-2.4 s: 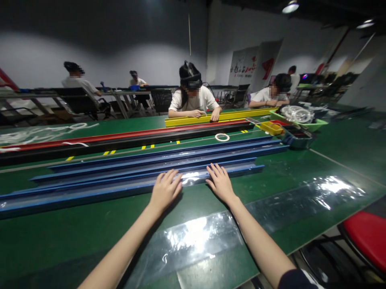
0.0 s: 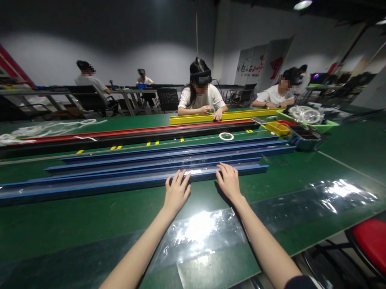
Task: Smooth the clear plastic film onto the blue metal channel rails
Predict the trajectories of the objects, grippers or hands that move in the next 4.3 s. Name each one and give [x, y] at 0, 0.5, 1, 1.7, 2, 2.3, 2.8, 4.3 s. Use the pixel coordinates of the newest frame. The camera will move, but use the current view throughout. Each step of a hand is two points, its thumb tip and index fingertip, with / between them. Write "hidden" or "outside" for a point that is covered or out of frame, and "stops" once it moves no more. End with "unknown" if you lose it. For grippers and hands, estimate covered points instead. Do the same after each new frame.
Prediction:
long blue metal channel rail: [136, 181] [136, 181] [136, 182] [133, 180] [121, 181] [114, 182] stops
clear plastic film strip: [142, 177] [142, 178] [142, 179] [139, 177] [127, 178] [120, 179] stops
right hand: [218, 172]/[217, 166] [213, 176]/[211, 172] [260, 169]/[267, 165] [260, 165]/[261, 167] [240, 167]/[243, 168] [230, 172]/[232, 171] [237, 170]/[242, 169] [227, 176]/[236, 173]

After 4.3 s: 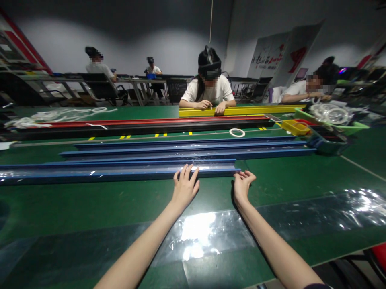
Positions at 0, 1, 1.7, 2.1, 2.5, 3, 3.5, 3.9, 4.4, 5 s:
long blue metal channel rail: [119, 173] [114, 173] [114, 172] [116, 171] [122, 170] [126, 168] stops
left hand: [198, 180]/[199, 169] [196, 179]/[196, 168] [199, 181]/[201, 170] [199, 178]/[200, 170] [201, 175]/[201, 168] stops
right hand: [236, 174]/[246, 172] [243, 169]/[239, 166] [236, 170]/[232, 165] [230, 176]/[226, 168] [228, 174]/[224, 167] [230, 173]/[224, 167] [232, 172]/[226, 168] [230, 172]/[227, 170] stops

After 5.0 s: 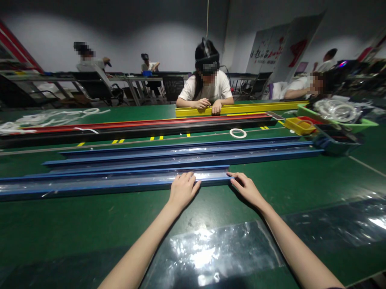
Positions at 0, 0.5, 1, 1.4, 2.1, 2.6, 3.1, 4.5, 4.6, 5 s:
long blue metal channel rail: [117, 182] [117, 182] [118, 183] [118, 182] [119, 182] [120, 182] [109, 184] [86, 188] [84, 189] [97, 187]
clear plastic film strip: [123, 180] [123, 180] [124, 180] [124, 180] [125, 180] [126, 180] [116, 181] [95, 185] [93, 185] [106, 184]
left hand: [200, 181]/[195, 181] [201, 182]/[195, 182] [202, 182]/[194, 182] [202, 182]/[194, 181] [201, 183]/[191, 183] [200, 183]/[190, 183] [198, 183]/[190, 182] [190, 183]/[184, 182] [190, 183]/[184, 183] [196, 184]/[193, 180]
right hand: [232, 180]/[229, 179] [232, 180]/[231, 180] [232, 180]/[234, 182] [232, 180]/[232, 181] [233, 180]/[233, 180] [233, 180]/[231, 179] [232, 181]/[231, 174] [202, 182]/[202, 183] [203, 182]/[202, 182] [222, 181]/[221, 182]

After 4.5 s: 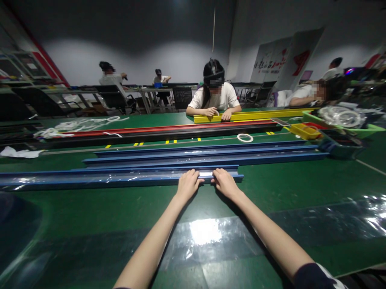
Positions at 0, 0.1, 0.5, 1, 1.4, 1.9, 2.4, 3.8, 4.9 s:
long blue metal channel rail: [122, 178] [121, 178] [130, 179] [142, 177] [147, 176] [147, 176] [146, 176] stops
clear plastic film strip: [128, 176] [128, 176] [136, 176] [148, 175] [152, 174] [152, 173] [151, 175] stops
left hand: [203, 179]/[198, 179] [203, 179]/[198, 179] [209, 180]/[206, 177] [207, 181]/[203, 180] [207, 181]/[202, 180] [207, 180]/[202, 180] [207, 180]/[201, 180] [204, 181]/[196, 180] [201, 182]/[196, 180]
right hand: [214, 179]/[214, 179] [215, 179]/[214, 179] [232, 179]/[231, 179] [245, 178]/[245, 178] [244, 177]/[245, 178] [245, 177]/[245, 178] [245, 178]/[245, 179] [255, 178]/[256, 177] [233, 181]/[232, 176]

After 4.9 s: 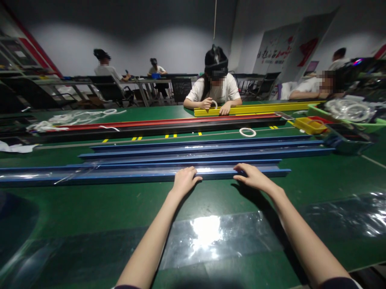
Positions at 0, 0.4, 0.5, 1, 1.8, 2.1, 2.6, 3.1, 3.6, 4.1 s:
long blue metal channel rail: [144, 174] [142, 174] [144, 174] [148, 174] [161, 173] [162, 173] [162, 173] [163, 173] [162, 174] [171, 174]
clear plastic film strip: [150, 173] [148, 172] [150, 172] [153, 172] [166, 172] [168, 171] [168, 172] [169, 171] [168, 172] [176, 172]
right hand: [235, 177]/[234, 172] [210, 176]/[210, 175] [211, 175]/[210, 175] [216, 175]/[214, 175] [237, 174]/[236, 173] [237, 174]/[236, 173] [238, 174]/[237, 173] [237, 173]/[236, 173] [240, 174]/[239, 173] [261, 174]/[260, 173]

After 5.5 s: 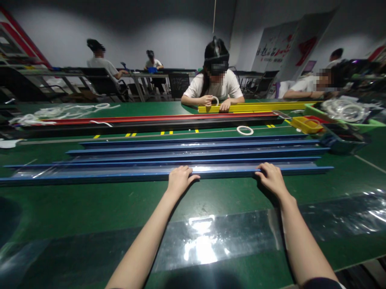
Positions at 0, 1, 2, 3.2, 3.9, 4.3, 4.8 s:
long blue metal channel rail: [166, 173] [166, 173] [167, 173] [196, 171] [195, 171] [195, 172] [202, 171]
clear plastic film strip: [172, 170] [172, 170] [173, 171] [202, 168] [201, 169] [201, 169] [208, 169]
right hand: [257, 172]/[257, 172] [255, 172]/[256, 171] [210, 175]/[208, 174] [239, 172]/[238, 172] [239, 172]/[238, 171] [240, 172]/[238, 171] [244, 173]/[243, 173]

